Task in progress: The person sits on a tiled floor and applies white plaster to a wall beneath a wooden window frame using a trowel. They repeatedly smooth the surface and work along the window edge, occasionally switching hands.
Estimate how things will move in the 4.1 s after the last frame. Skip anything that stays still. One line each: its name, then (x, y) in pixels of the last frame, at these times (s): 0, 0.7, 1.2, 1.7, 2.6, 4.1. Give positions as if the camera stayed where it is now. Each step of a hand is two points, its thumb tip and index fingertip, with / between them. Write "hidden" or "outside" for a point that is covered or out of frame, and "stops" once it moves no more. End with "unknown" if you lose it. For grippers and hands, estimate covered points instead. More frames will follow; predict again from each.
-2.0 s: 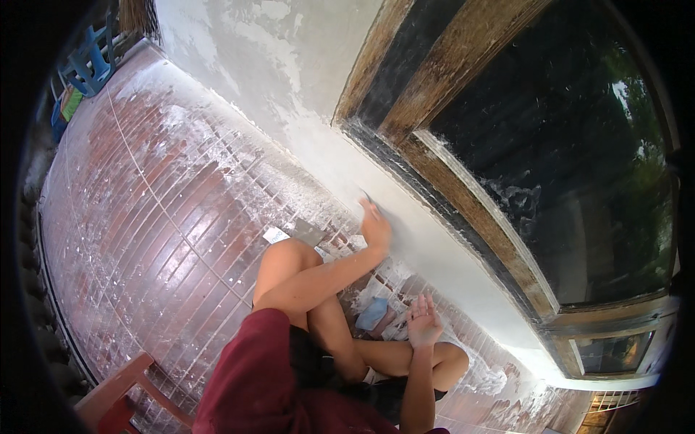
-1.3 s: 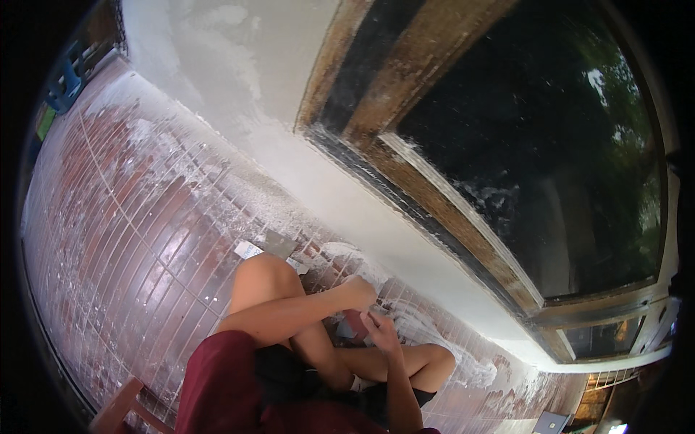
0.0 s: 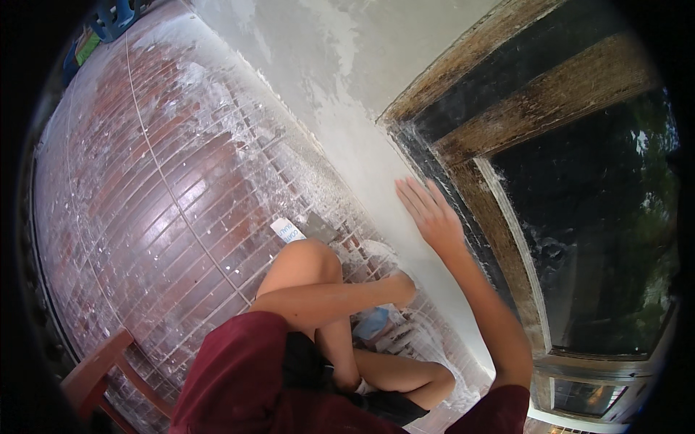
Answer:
reddish-brown sandpaper piece: hidden hidden hidden (391, 297) (384, 285) (458, 328)
left hand: (398, 309)/(394, 299) (397, 297)/(394, 292) (390, 298)/(386, 293) (383, 297)/(382, 291) (388, 293)/(384, 279) (451, 334)/(467, 331)
right hand: (415, 212)/(402, 185) (468, 287)/(457, 266) (403, 183)/(392, 153) (382, 222)/(370, 203) (370, 205)/(357, 183) (409, 399)/(416, 399)

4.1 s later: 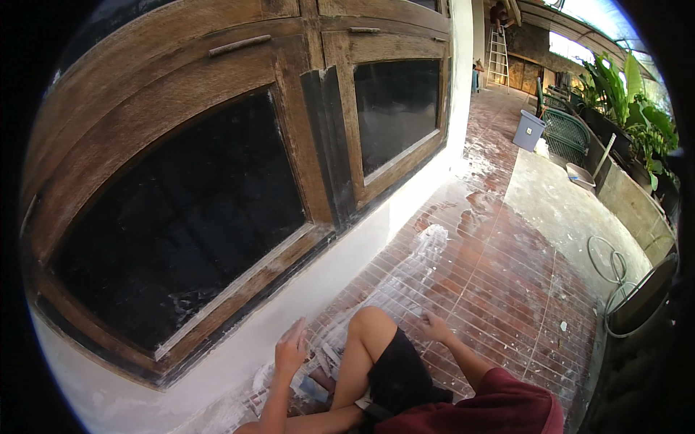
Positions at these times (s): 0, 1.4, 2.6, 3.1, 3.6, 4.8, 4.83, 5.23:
reddish-brown sandpaper piece: (298, 329) (252, 343) (247, 355) (261, 323) (225, 355) (232, 357) (235, 354) (280, 309)
left hand: (304, 335)/(302, 317) (253, 353)/(261, 338) (251, 366)/(255, 353) (265, 336)/(270, 320) (228, 366)/(234, 352) (237, 367)/(241, 354) (238, 365)/(243, 351) (284, 321)/(289, 304)
right hand: (415, 326)/(420, 314) (435, 366)/(452, 344) unknown

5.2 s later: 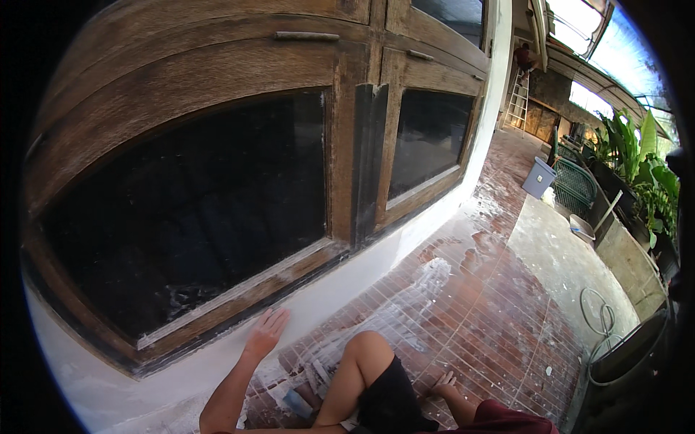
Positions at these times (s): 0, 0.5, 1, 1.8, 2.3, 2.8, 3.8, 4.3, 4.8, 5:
reddish-brown sandpaper piece: (276, 318) (198, 360) (253, 332) (206, 357) (194, 362) (293, 299) (150, 371) (115, 383) (110, 374) (109, 375)
left hand: (278, 331)/(287, 315) (198, 374)/(208, 360) (254, 343)/(265, 327) (207, 368)/(215, 354) (197, 372)/(204, 356) (299, 309)/(307, 291) (148, 366)/(142, 375) (109, 379)/(110, 380) (104, 372)/(107, 372) (104, 372)/(105, 373)

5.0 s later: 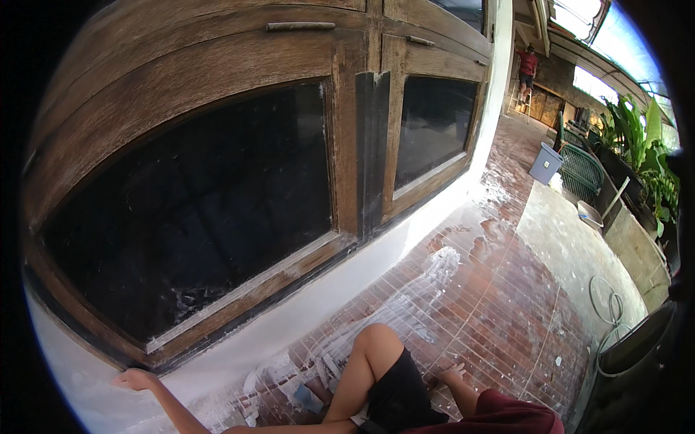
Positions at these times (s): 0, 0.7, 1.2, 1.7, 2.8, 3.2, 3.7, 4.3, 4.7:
reddish-brown sandpaper piece: (121, 379) (121, 381) (127, 384) (149, 377) (152, 381) (153, 379) (155, 378) (158, 376) (132, 380)
left hand: (115, 377)/(117, 377) (121, 377)/(118, 378) (126, 383)/(117, 384) (151, 375)/(139, 376) (153, 379)/(144, 379) unknown

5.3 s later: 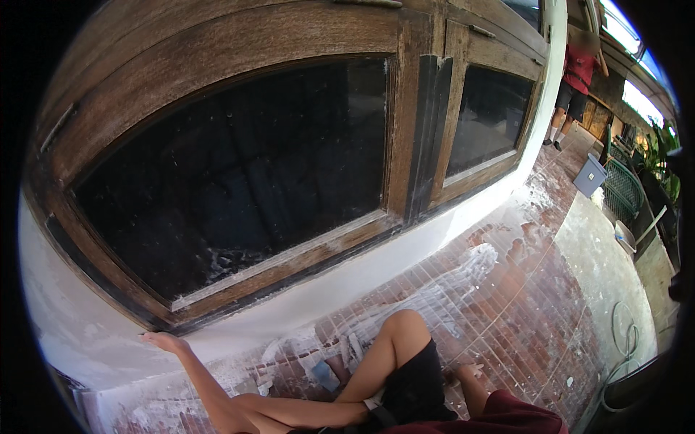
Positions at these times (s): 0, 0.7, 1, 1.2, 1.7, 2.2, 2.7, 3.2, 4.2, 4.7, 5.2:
reddish-brown sandpaper piece: (148, 335) (280, 300) (241, 316) (199, 331) (172, 376) (236, 325) (304, 294) (201, 323) (414, 232) (440, 218) (437, 226)
left hand: (144, 335)/(142, 337) (290, 320)/(289, 301) (243, 329)/(253, 315) (203, 345)/(207, 329) (166, 370)/(153, 369) (242, 327)/(224, 322) (299, 312)/(313, 297) (204, 338)/(211, 324) (407, 243)/(421, 233) (434, 229)/(445, 218) (433, 238)/(444, 227)
right hand: (446, 385)/(463, 368) (445, 386)/(460, 368) (447, 381)/(459, 369) (443, 388)/(455, 368) (442, 387)/(457, 369) (443, 384)/(463, 365) (442, 384)/(467, 365) (446, 375)/(462, 367) (468, 345)/(479, 334) stops

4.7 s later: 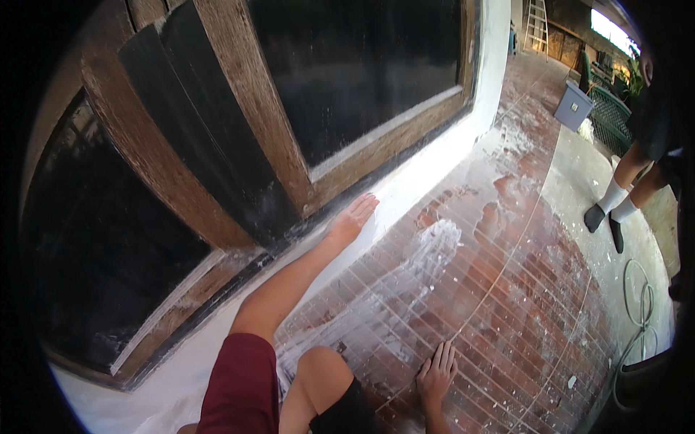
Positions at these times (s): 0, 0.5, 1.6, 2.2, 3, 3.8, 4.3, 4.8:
reddish-brown sandpaper piece: (366, 203) (368, 213) (236, 377) (274, 329) (379, 202) (363, 295) (421, 311) (390, 317)
left hand: (360, 220)/(373, 202) (365, 229)/(377, 212) (240, 379)/(235, 368) (212, 396)/(207, 392) (184, 414)/(184, 408) unknown
right hand: (429, 361)/(444, 344) (429, 361)/(444, 344) (366, 332)/(369, 326) (279, 337)/(283, 320) (370, 202)/(385, 191) (365, 296)/(371, 282) (426, 310)/(426, 302) (393, 319)/(395, 308)

